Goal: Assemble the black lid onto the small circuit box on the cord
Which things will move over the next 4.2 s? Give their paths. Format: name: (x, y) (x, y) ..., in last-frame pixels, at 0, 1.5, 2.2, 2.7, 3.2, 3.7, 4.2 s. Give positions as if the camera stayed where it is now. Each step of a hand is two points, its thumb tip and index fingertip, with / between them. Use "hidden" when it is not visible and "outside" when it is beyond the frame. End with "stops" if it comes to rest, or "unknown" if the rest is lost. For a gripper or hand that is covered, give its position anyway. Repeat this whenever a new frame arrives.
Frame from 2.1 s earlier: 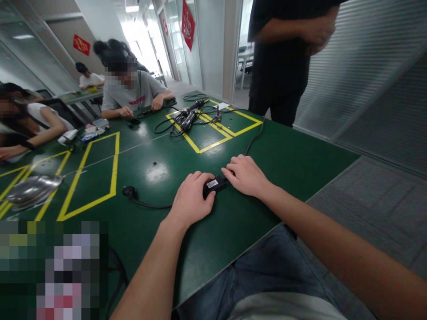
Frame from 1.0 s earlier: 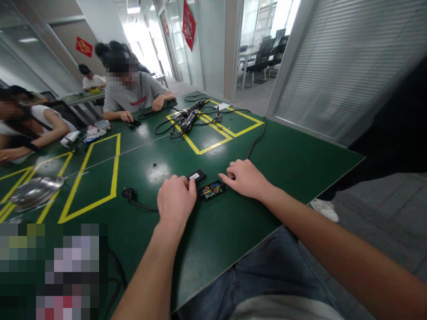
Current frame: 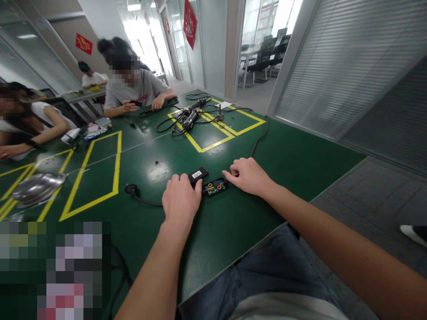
black lid with white label: (197, 175) (216, 183) (197, 175) (197, 175) (198, 175) (217, 185) (208, 175)
left hand: (197, 180)/(189, 184) (215, 190)/(217, 181) (193, 181)/(190, 194) (197, 180)/(194, 194) (197, 180)/(194, 170) (216, 192)/(218, 180) (207, 181)/(207, 171)

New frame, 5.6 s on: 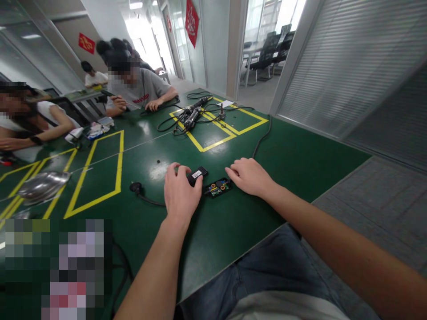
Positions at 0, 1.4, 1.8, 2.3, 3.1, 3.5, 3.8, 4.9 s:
black lid with white label: (197, 175) (217, 182) (197, 170) (194, 175) (195, 175) (202, 169) (218, 183) (217, 182)
left hand: (196, 177)/(190, 173) (215, 187)/(216, 170) (196, 176)/(196, 166) (197, 179)/(193, 193) (200, 178)/(192, 183) (200, 178)/(199, 166) (215, 189)/(222, 181) (215, 187)/(219, 178)

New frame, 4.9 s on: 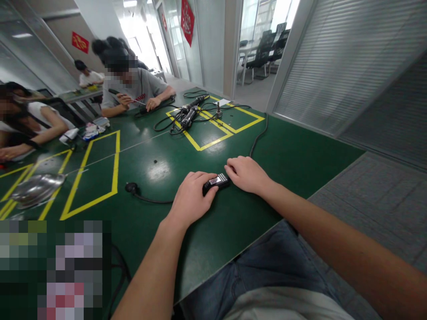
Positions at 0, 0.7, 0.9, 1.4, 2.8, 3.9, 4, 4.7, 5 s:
black lid with white label: (216, 181) (200, 176) (201, 175) (201, 175) (204, 169) (217, 183) (218, 183) (218, 183) (213, 176)
left hand: (214, 186)/(218, 177) (196, 179)/(192, 190) (197, 179)/(192, 190) (198, 177)/(194, 192) (200, 175)/(199, 159) (216, 191)/(218, 177) (216, 190)/(218, 178) (215, 190)/(215, 172) (209, 178)/(203, 163)

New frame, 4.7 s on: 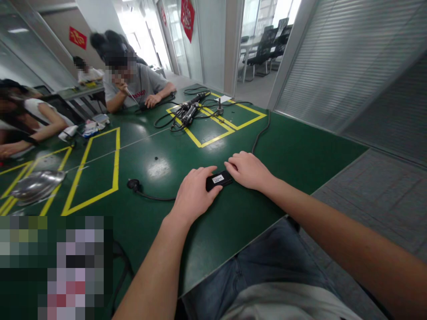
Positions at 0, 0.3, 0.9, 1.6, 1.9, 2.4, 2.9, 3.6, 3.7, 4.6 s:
black lid with white label: (219, 180) (214, 173) (197, 170) (196, 171) (196, 171) (197, 171) (217, 180) stops
left hand: (216, 187)/(216, 169) (209, 175)/(203, 160) (197, 176)/(194, 188) (200, 175)/(196, 189) (199, 176)/(194, 189) (196, 176)/(193, 168) (216, 187)/(219, 175) stops

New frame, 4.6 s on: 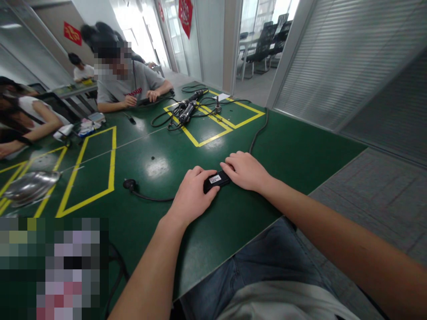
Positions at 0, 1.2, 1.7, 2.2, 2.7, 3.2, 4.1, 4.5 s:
black lid with white label: (216, 180) (198, 170) (198, 170) (202, 170) (215, 180) (215, 180) (215, 180) (198, 170)
left hand: (214, 187)/(217, 174) (194, 172)/(187, 187) (193, 173)/(188, 189) (199, 174)/(199, 165) (214, 185)/(217, 174) (214, 186)/(217, 175) (215, 186)/(217, 175) (196, 175)/(194, 164)

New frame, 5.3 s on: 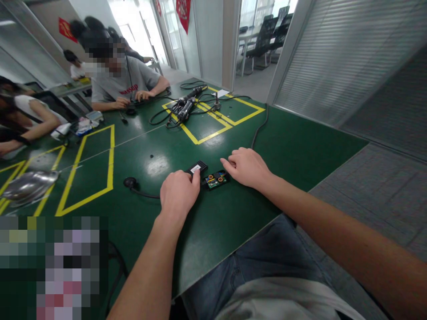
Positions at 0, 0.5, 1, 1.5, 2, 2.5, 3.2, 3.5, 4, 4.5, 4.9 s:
black lid with white label: (197, 169) (197, 169) (203, 166) (216, 178) (208, 168) (197, 168) (197, 168) (198, 168) (197, 167) (215, 177) (207, 166)
left hand: (197, 171)/(194, 187) (197, 175)/(193, 189) (202, 173)/(201, 159) (215, 184)/(217, 172) (205, 172)/(204, 162) (192, 173)/(194, 166) (200, 172)/(197, 187) (200, 171)/(197, 188) (195, 172)/(194, 160) (213, 183)/(217, 171) (205, 172)/(203, 159)

